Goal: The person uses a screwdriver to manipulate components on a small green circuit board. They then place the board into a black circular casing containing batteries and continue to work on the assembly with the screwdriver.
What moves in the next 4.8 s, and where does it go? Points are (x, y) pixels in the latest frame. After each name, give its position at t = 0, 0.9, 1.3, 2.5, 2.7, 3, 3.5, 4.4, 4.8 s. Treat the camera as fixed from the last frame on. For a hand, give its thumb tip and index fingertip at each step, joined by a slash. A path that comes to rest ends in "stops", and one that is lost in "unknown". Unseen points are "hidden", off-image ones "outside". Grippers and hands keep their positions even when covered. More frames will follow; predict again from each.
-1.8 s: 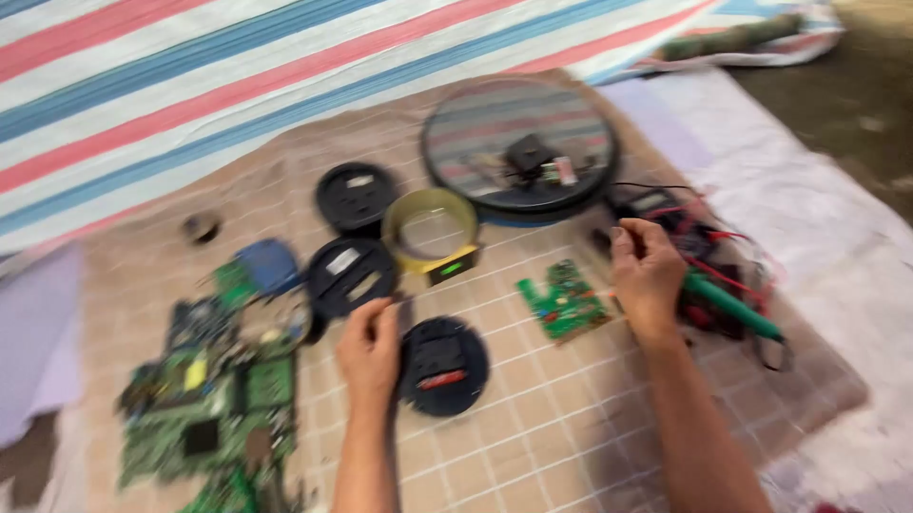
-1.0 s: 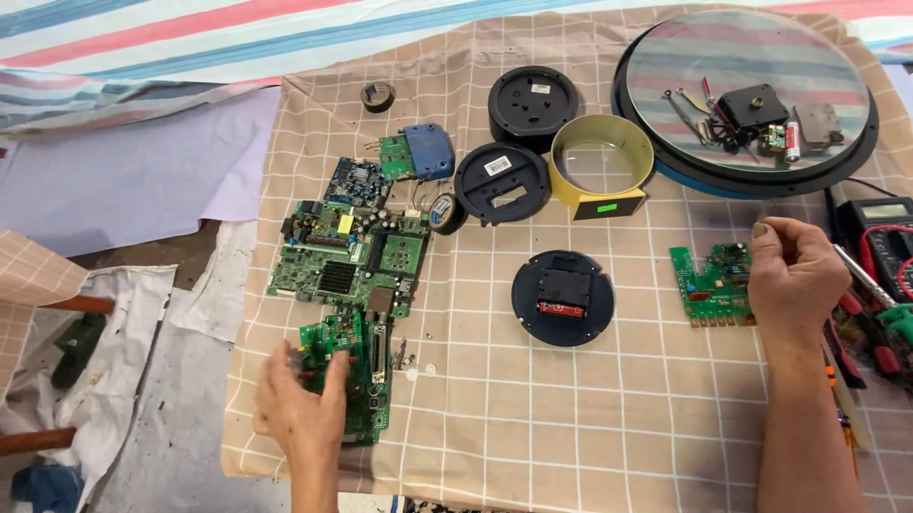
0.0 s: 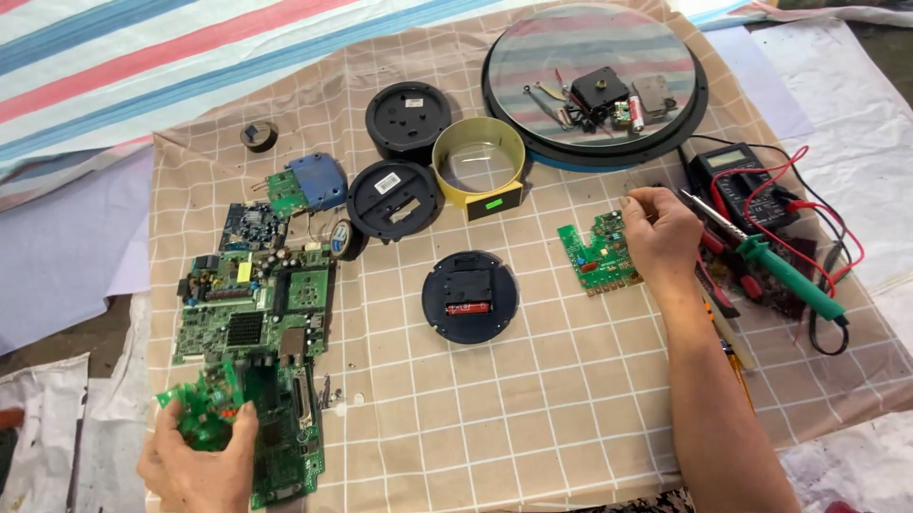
small notched green circuit board: (599, 256) (590, 268) (578, 280) (585, 276) (585, 271) (558, 262) (556, 239) (550, 230) (546, 232)
small green circuit board with red capacitor: (204, 406) (241, 395) stops
orange and black screwdriver: (706, 302) (706, 302) (706, 302) (715, 224) (664, 188) (655, 184) (726, 206) (699, 235) (691, 233)
left hand: (249, 408)/(173, 410) (574, 298)/(572, 268) (566, 282)/(561, 273) (562, 284)/(554, 280) (559, 283)/(554, 279) (536, 272)/(533, 269) (531, 251)/(500, 218) (526, 256)/(517, 224) (532, 263)/(525, 235)
right hand: (628, 201)/(627, 200) (600, 225)/(603, 221) (587, 231)/(585, 236) (701, 215)/(764, 181) (628, 190)/(669, 143) (612, 205)/(620, 194) (663, 193)/(667, 207) (642, 222)/(643, 233) (633, 218)/(636, 236)

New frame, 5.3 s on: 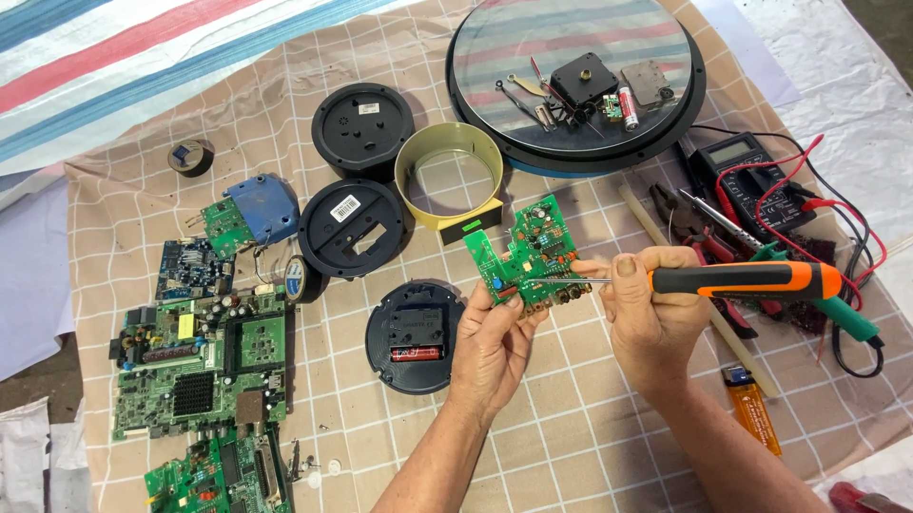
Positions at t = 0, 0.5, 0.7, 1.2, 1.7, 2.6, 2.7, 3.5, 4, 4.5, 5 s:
orange and black screwdriver: (699, 279) (692, 285) (686, 286) (677, 292) (739, 273) (745, 268) (751, 271) (746, 270) (759, 269) stops
right hand: (623, 255)/(632, 275) (619, 259)/(629, 277) (612, 263)/(622, 282) (604, 272)/(610, 290) (668, 245)/(668, 262) (670, 241)/(670, 256) (677, 240)/(679, 255) (675, 239)/(673, 256) (686, 236)/(683, 254) stops

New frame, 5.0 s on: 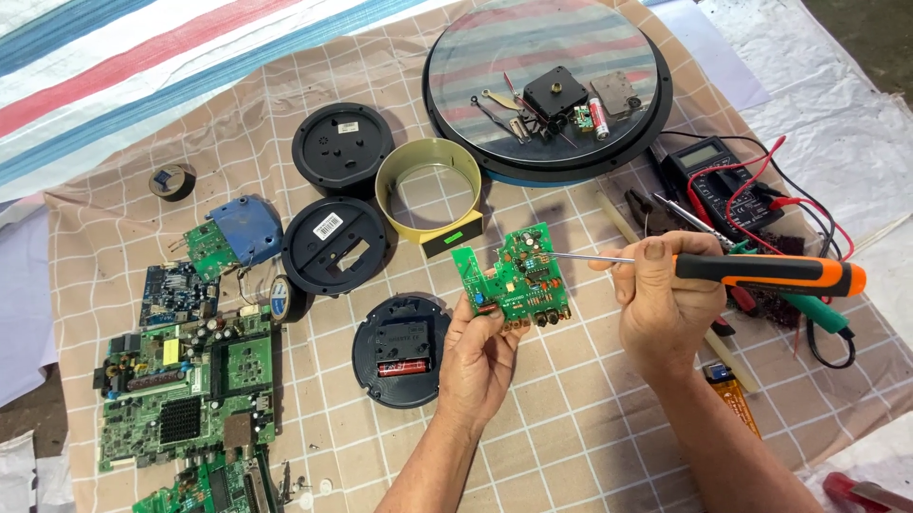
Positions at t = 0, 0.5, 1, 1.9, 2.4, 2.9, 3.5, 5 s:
orange and black screwdriver: (719, 268) (691, 270) (708, 253) (694, 251) (688, 231) (704, 251) (691, 254) (693, 250)
left hand: (504, 313)/(494, 269) (503, 312)/(496, 272) (496, 293)/(490, 264) (502, 300)/(487, 269) (508, 301)/(488, 267) stops
right hand: (651, 240)/(650, 257) (614, 246)/(631, 257) (649, 231)/(653, 237) (593, 244)/(611, 240) (609, 232)/(615, 233) (613, 248)/(628, 247) (604, 251)/(618, 251) (600, 248)/(618, 249)

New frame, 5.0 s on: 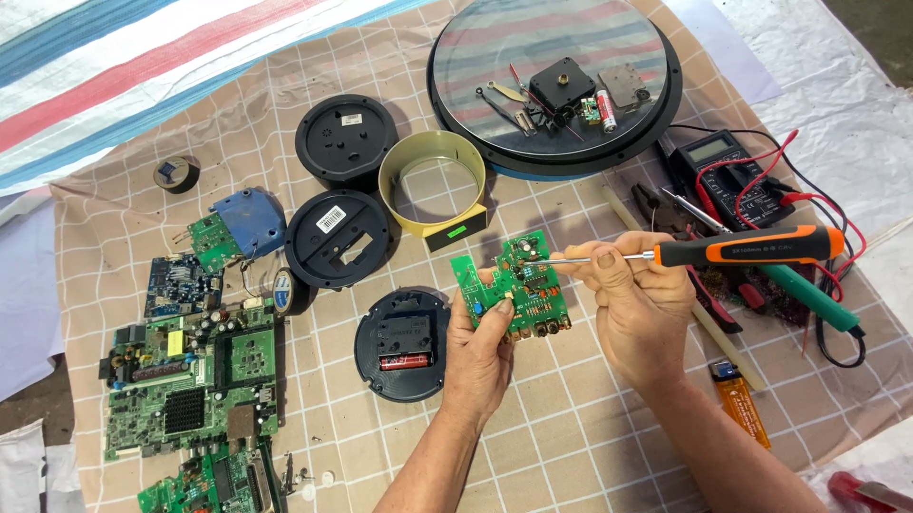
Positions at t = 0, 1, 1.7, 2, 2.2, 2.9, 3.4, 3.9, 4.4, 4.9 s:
orange and black screwdriver: (700, 251) (688, 257) (684, 259) (681, 262) (681, 261) (678, 267) (686, 268) (685, 256) (686, 251) (689, 247)
right hand: (604, 248)/(622, 249) (594, 252)/(613, 252) (588, 254)/(606, 254) (585, 254)/(603, 257) (586, 254)/(605, 256) (583, 256)/(598, 260) (592, 258)/(609, 259) (592, 251)/(605, 251) stops

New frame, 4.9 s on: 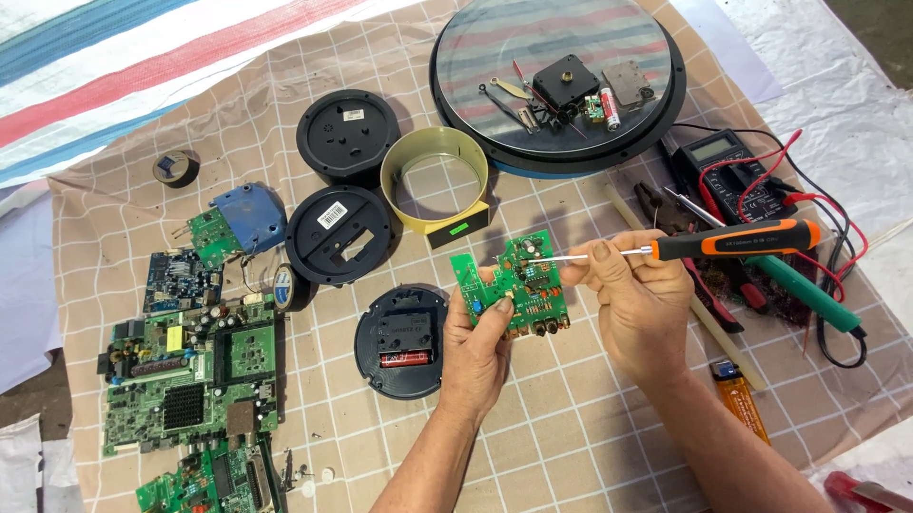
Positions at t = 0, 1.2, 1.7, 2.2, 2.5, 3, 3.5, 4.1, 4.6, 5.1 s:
small notched green circuit board: (516, 286) (515, 283) (516, 286) (517, 285) (499, 278) (491, 273) stops
orange and black screwdriver: (693, 245) (722, 244) (689, 245) (690, 241) (704, 223) (699, 243) (696, 265) (667, 335) (649, 348) (640, 349)
left hand: (515, 301)/(495, 268) (508, 297)/(490, 265) (510, 299)/(491, 265) (515, 296)/(496, 264) (496, 290)/(475, 263) (487, 287)/(465, 259) stops
right hand: (598, 244)/(611, 249) (636, 235)/(632, 240) (605, 244)/(610, 250) (606, 242)/(613, 250) (631, 231)/(627, 239) (611, 245)/(613, 248) (604, 257)/(613, 262) (569, 284)/(587, 292) (561, 296)/(573, 316) (545, 294)/(563, 304)

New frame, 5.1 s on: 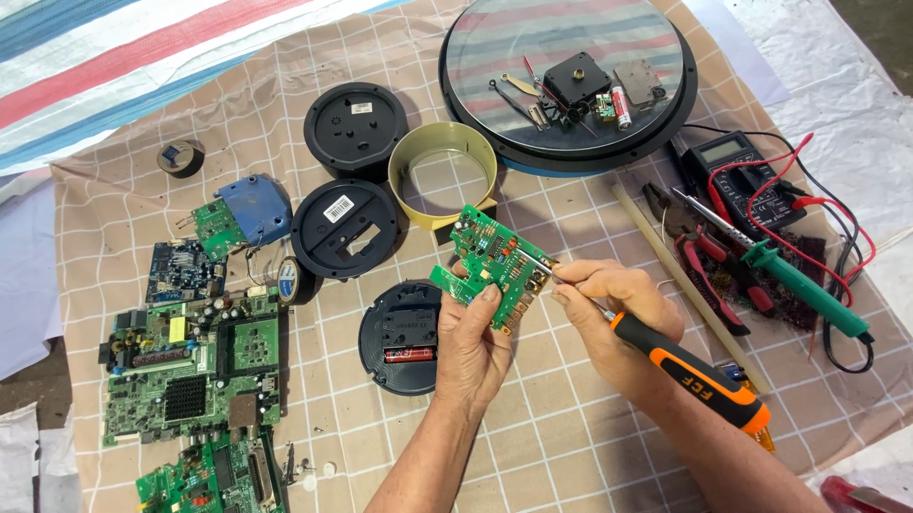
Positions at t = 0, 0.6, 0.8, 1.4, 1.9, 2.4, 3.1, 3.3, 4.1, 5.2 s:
orange and black screwdriver: (652, 346) (634, 365) (624, 367) (653, 331) (676, 303) (684, 278) (676, 308) (676, 308) (665, 310) (698, 302)
right hand: (556, 289)/(575, 300) (541, 306)/(560, 312) (540, 307)/(554, 313) (553, 285)/(566, 293) (574, 266)/(594, 277) (585, 258)/(604, 262) (572, 270)/(584, 276) (569, 270)/(585, 274) (557, 268)/(579, 278) (598, 254)/(619, 267)

